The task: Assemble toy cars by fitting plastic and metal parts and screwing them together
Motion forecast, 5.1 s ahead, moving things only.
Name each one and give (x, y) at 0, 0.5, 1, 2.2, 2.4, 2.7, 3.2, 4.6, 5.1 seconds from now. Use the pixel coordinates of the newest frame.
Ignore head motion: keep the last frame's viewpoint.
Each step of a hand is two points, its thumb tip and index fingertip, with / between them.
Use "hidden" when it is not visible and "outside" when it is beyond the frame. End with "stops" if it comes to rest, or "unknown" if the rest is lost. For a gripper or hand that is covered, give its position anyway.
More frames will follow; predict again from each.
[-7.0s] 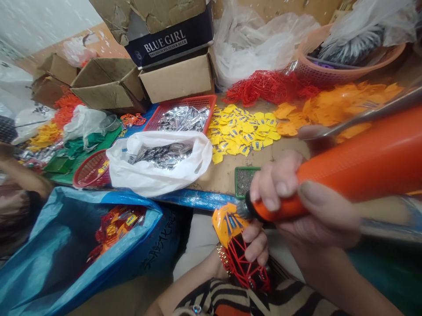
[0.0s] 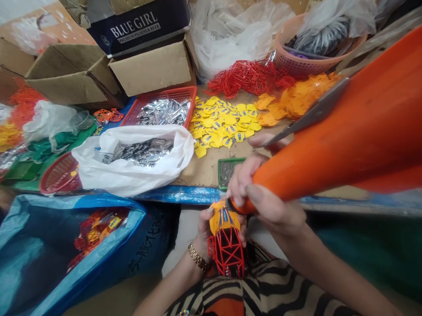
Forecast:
toy car with orange hood and red roll cage: (227, 238) (228, 237) (229, 236) (226, 233) (226, 235) (227, 233) (228, 233) (231, 232) (233, 232)
orange electric screwdriver: hidden hidden (349, 144) (349, 98) (354, 96) (344, 98) (335, 107) (336, 155) hidden
left hand: (216, 207)/(238, 210) (217, 207)/(239, 210) (216, 207)/(239, 212) (212, 216)/(237, 204) (209, 216)/(235, 205) (210, 214)/(237, 204) (212, 212)/(236, 205) (216, 205)/(238, 206) (220, 205)/(240, 210)

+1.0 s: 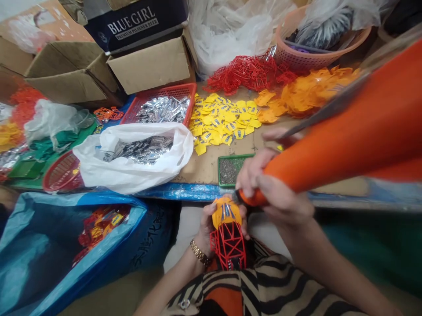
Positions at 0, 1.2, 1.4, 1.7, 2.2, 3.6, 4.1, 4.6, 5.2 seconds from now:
orange electric screwdriver: (346, 140) (349, 94) (354, 92) (344, 94) (335, 103) (333, 151) hidden hidden (415, 73)
left hand: (216, 204)/(239, 209) (212, 213)/(237, 201) (209, 213)/(235, 202) (210, 211)/(236, 201) (212, 209)/(236, 202) (216, 202)/(238, 203) (220, 202)/(240, 207) (216, 200)/(240, 208) (221, 220)/(245, 199)
right hand: (256, 176)/(272, 165) (266, 138)/(281, 134) (267, 137)/(284, 127) (264, 137)/(281, 119) (260, 138)/(279, 117) (244, 186)/(249, 173) unknown

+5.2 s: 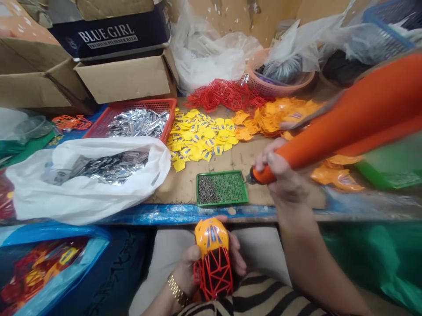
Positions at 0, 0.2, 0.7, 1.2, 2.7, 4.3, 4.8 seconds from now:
toy car with orange hood and red roll cage: (214, 258) (210, 251) (207, 246) (207, 247) (202, 260) (214, 261) (201, 257)
orange electric screwdriver: (343, 121) (331, 122) (312, 126) (302, 128) hidden (300, 198) (311, 136)
left hand: (197, 250)/(224, 221) (196, 239)/(218, 212) (193, 228)/(214, 206) (193, 229)/(214, 206) (181, 234)/(210, 216) (195, 267)/(232, 251) (193, 252)/(215, 243)
right hand: (265, 152)/(277, 155) (254, 157)/(265, 153) (245, 158)/(261, 138) (241, 159)/(255, 140) (233, 213)/(244, 195) (250, 190)/(270, 177) unknown

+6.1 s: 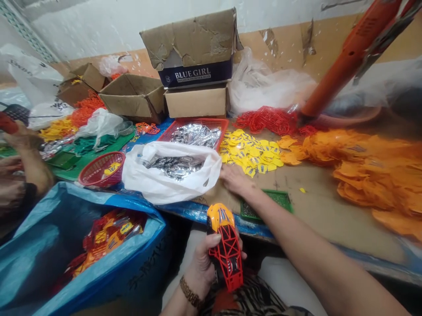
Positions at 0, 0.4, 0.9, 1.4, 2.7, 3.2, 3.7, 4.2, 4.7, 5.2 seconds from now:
toy car with orange hood and red roll cage: (225, 245) (220, 237) (225, 242) (230, 247) (233, 238) (230, 228) (234, 229) (238, 228) (242, 225) (244, 239)
yellow plastic car roof panel: hidden hidden (242, 215) (246, 221) (250, 231) (247, 230) (251, 234) (250, 237) (254, 235) (256, 242)
left hand: (218, 236)/(236, 234) (214, 230)/(230, 226) (219, 244)/(237, 242) (225, 252)/(242, 245) (226, 230)/(238, 228) (235, 232)/(232, 208) (236, 234)/(233, 209) (233, 229)/(241, 211) (237, 228)/(239, 223) (244, 232)/(247, 226)
right hand: (225, 175)/(217, 174) (241, 199)/(237, 206) (251, 217)/(243, 201) (244, 224)/(239, 217) (251, 237)/(253, 225) (244, 237)/(249, 227) (245, 238)/(250, 228) (239, 239)/(244, 227) (238, 235)/(246, 227) (260, 254)/(248, 231)

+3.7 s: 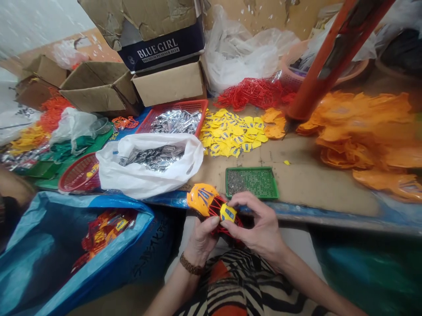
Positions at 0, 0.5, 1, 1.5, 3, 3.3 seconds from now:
toy car with orange hood and red roll cage: (215, 212) (219, 210) (224, 206) (226, 219) (231, 222) (231, 225)
yellow plastic car roof panel: (228, 214) (226, 218) (231, 215) (232, 221) (235, 223) (237, 225)
left hand: (217, 216)/(216, 193) (214, 212)/(225, 193) (218, 210)/(224, 205) (226, 213)/(231, 206) (230, 218)/(232, 205) (230, 219)/(235, 207)
right hand: (225, 219)/(230, 209) (219, 220)/(223, 209) (219, 217)/(227, 207) (240, 231)/(227, 211) (240, 233)/(233, 217) (241, 232)/(235, 218)

